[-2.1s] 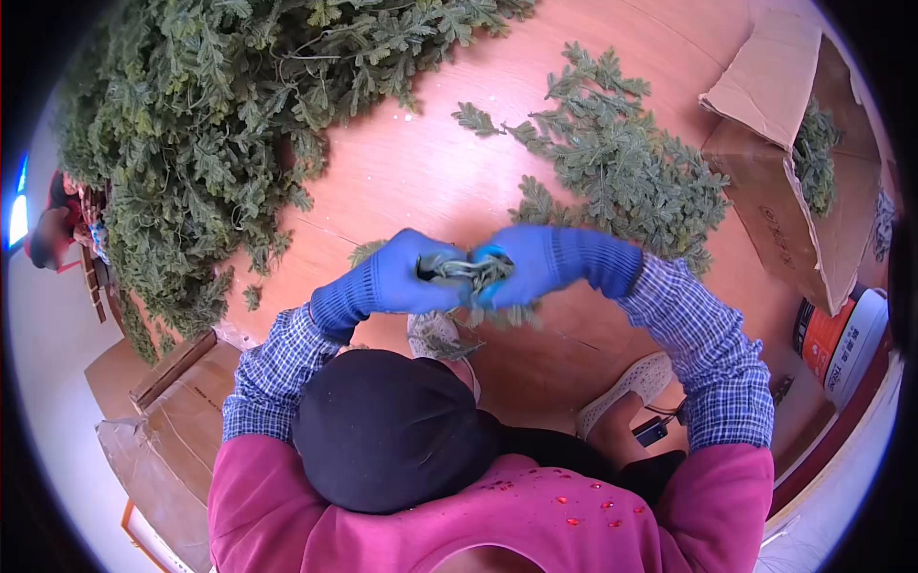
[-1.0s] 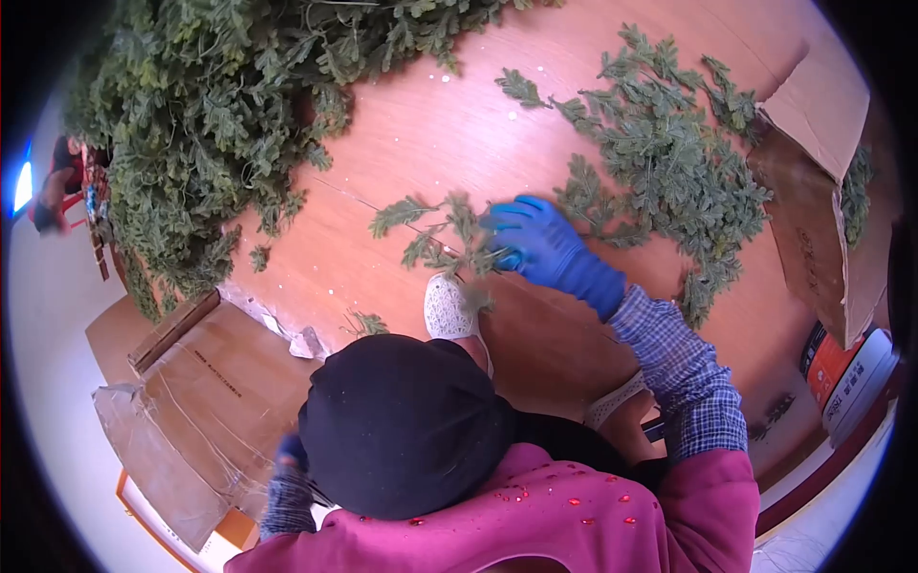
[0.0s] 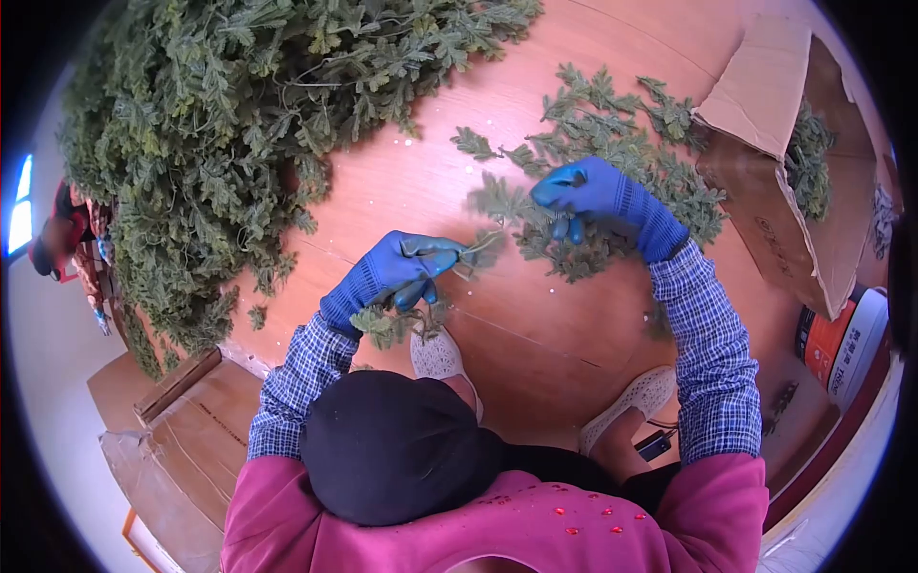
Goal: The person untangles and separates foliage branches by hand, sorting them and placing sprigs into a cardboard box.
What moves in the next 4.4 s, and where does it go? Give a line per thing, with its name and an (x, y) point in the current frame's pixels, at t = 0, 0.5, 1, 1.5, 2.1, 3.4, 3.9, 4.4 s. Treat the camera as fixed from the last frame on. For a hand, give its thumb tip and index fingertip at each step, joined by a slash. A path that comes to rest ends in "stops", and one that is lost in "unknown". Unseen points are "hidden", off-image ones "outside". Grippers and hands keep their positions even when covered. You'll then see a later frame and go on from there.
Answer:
green foliage branch: (430, 279) (446, 296) (458, 260) (446, 196) (464, 194) (480, 221) (462, 253) (506, 251)
left hand: (447, 255)/(461, 255) (446, 293)/(458, 288) (403, 223)/(446, 212) (369, 181)/(407, 157) (403, 209)/(450, 198) (440, 218)/(478, 214) (416, 245)/(441, 247) (461, 205)/(507, 224)
right hand: (549, 204)/(538, 195) (528, 187)/(518, 172) (536, 170)/(521, 165) (529, 154)/(510, 152) (555, 132)/(546, 117) (483, 235)/(478, 170) (607, 261)/(587, 245) (730, 191)/(756, 87)

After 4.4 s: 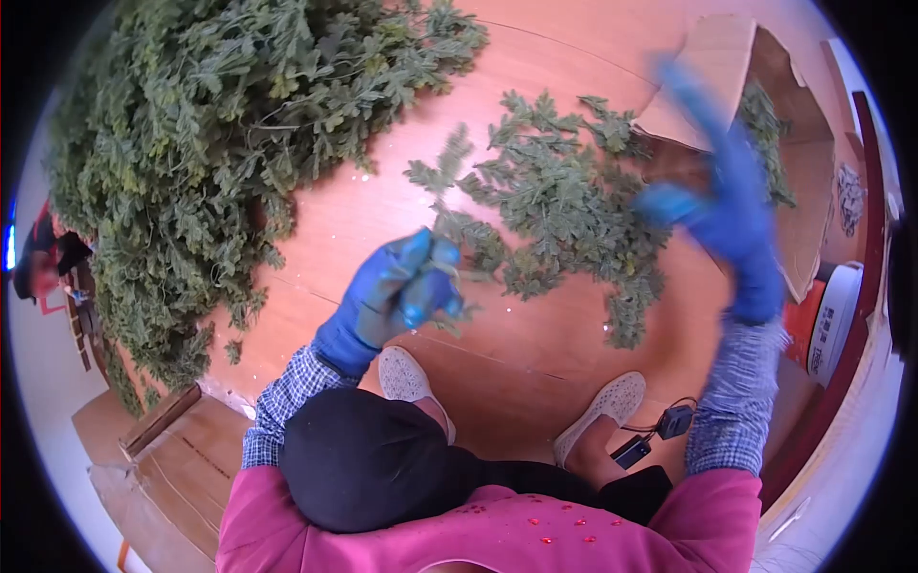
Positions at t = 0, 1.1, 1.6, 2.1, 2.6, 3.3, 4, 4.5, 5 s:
forked green foliage branch: hidden (421, 256) (418, 254) (413, 297) (400, 302) (359, 335) (347, 275) (408, 269) (324, 413)
handful of green sprigs: hidden hidden hidden hidden (460, 240) (532, 267) (825, 140) hidden hidden
left hand: (399, 234)/(442, 248) (315, 443)/(314, 438) (358, 278)/(343, 236) (380, 244)/(420, 262) (380, 242)/(380, 272) (343, 249)/(326, 309) (307, 220)/(324, 214) (357, 212)/(387, 219) (328, 427)/(320, 424)
right hand: (646, 192)/(662, 88) (636, 188)/(641, 125) (459, 224)/(453, 214) (466, 236)/(461, 221) (474, 275)/(433, 223) (516, 287)/(514, 288) (803, 132)/(819, 115) (391, 290)/(388, 265) (553, 231)/(547, 176)

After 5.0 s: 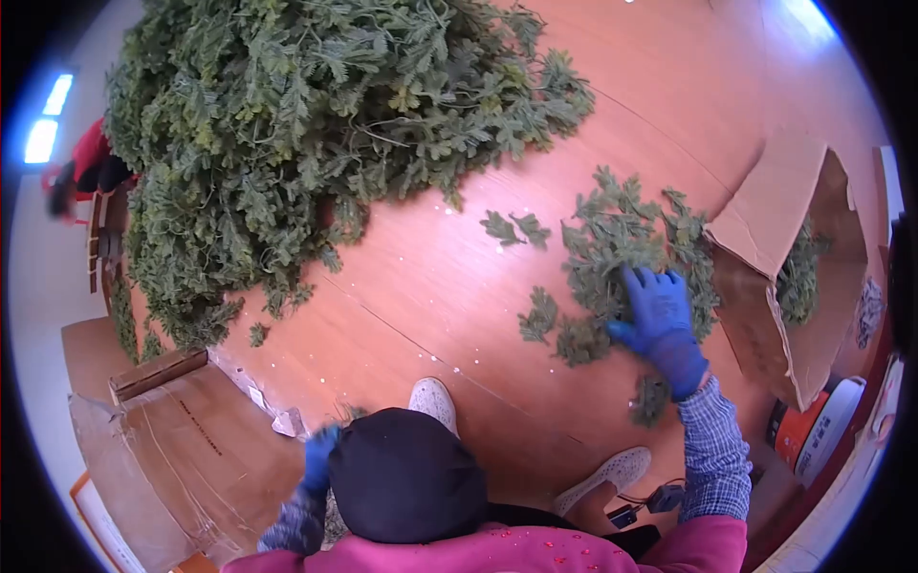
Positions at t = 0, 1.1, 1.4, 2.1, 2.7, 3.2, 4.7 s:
green foliage branch: hidden (378, 209) (370, 306) (418, 293) (454, 293) (446, 319) (338, 356)
left hand: (344, 437)/(337, 432) (356, 218)/(349, 214) (339, 265)/(360, 264) (389, 256)/(428, 266) (414, 272)/(437, 283) (423, 272)/(441, 293) (330, 344)/(343, 341)
right hand: (621, 315)/(629, 264) (566, 320)/(565, 284) (577, 297)/(577, 256) (470, 235)/(454, 199) (513, 255)/(497, 241) (484, 339)/(474, 300) (592, 327)/(598, 318)

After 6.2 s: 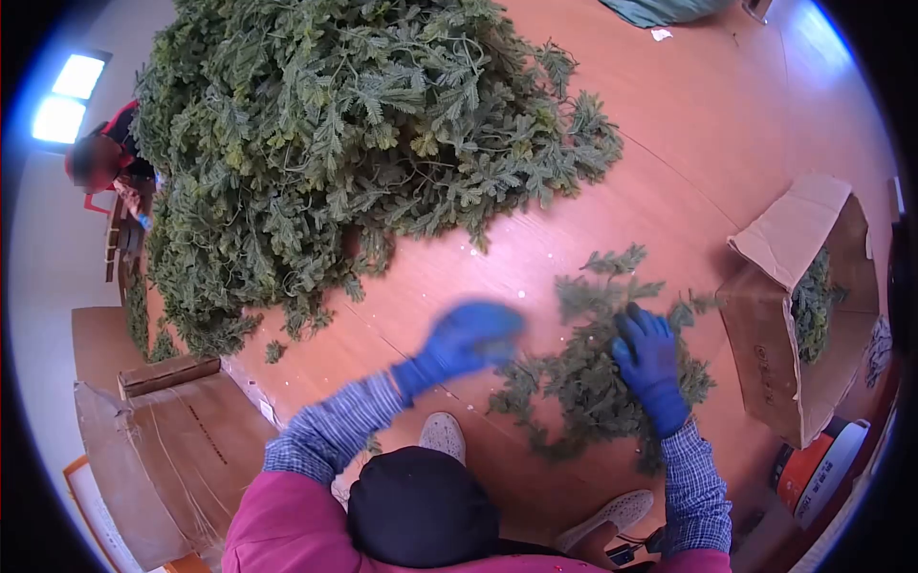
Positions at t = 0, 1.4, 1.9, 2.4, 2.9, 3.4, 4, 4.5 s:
green foliage branch: hidden (455, 351) (486, 354) (518, 375) (502, 346) (502, 309) (450, 304) (529, 423)
small pile of green sprigs: (600, 370) (629, 383) stops
handful of green sprigs: hidden hidden hidden hidden hidden (526, 337) (862, 353) hidden
left hand: (506, 357)/(518, 327) (426, 309)/(446, 307) (469, 327)/(497, 289) (519, 369)/(542, 354) (492, 326)/(523, 317) (506, 307)/(526, 289) (467, 336)/(481, 326) (530, 435)/(523, 447)
right hand: (617, 342)/(627, 317) (513, 329)/(477, 306) (531, 348)/(508, 339) (544, 322)/(544, 321) (638, 291)/(632, 236) (503, 348)/(514, 305) (859, 343)/(870, 328) (530, 417)/(523, 374)

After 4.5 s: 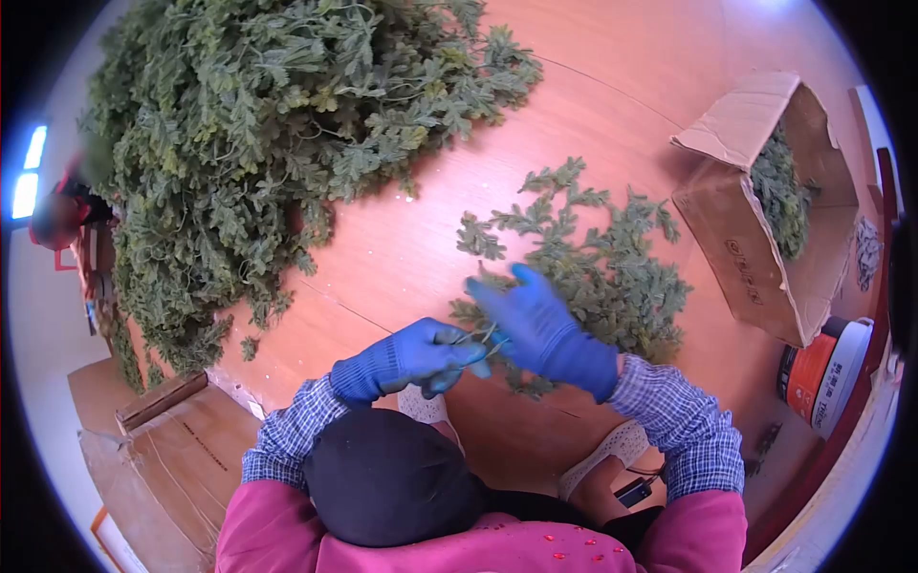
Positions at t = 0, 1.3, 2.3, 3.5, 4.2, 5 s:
green foliage branch: hidden (315, 152) (361, 302) (425, 238) (434, 250) (336, 418)
left hand: (477, 358)/(478, 375) (325, 165)/(320, 176) (319, 263)/(345, 269) (379, 230)/(400, 222) (366, 220)/(409, 217) (329, 418)/(333, 412)
right hand: (486, 346)/(466, 299) (497, 345)/(488, 313) (393, 279)/(361, 209) (416, 288)/(419, 276) (813, 184)/(837, 165) (624, 308)/(626, 268)

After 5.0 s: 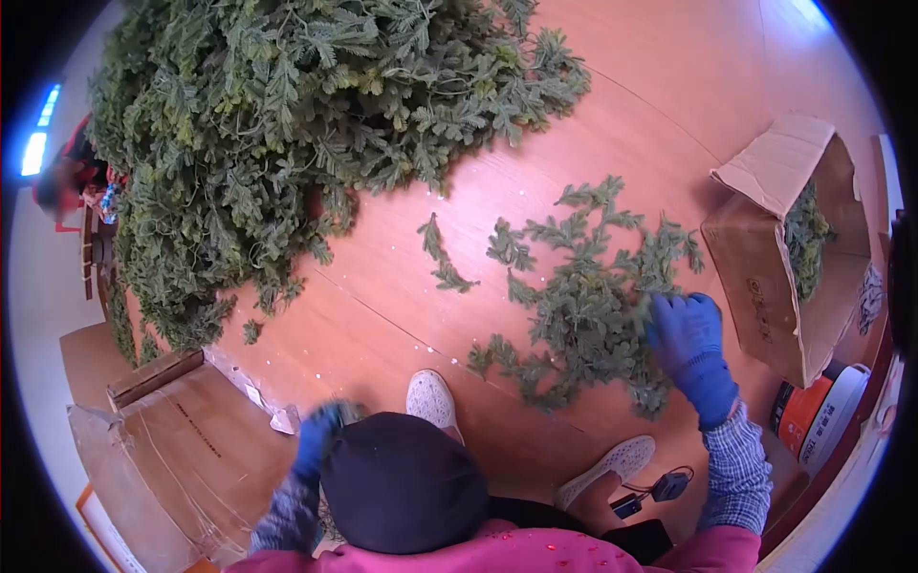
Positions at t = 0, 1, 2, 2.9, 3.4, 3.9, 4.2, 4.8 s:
green foliage branch: hidden (472, 192) (392, 297) (440, 346) (391, 371) (450, 297) (437, 319) hidden
handful of green sprigs: hidden hidden hidden (451, 287) (793, 332) hidden hidden hidden
left hand: (334, 415)/(338, 408) (443, 234)/(473, 230) (382, 316)/(394, 289) (454, 366)/(471, 365) (384, 343)/(402, 362) (438, 245)/(473, 248) (386, 266)/(418, 261) (332, 507)/(332, 511)
right hand: (651, 337)/(658, 298) (498, 290)/(482, 263) (495, 321)/(478, 288) (463, 313)/(425, 279) (739, 327)/(744, 293) (561, 292)/(570, 204) (469, 385)/(463, 383) (544, 243)/(549, 202)

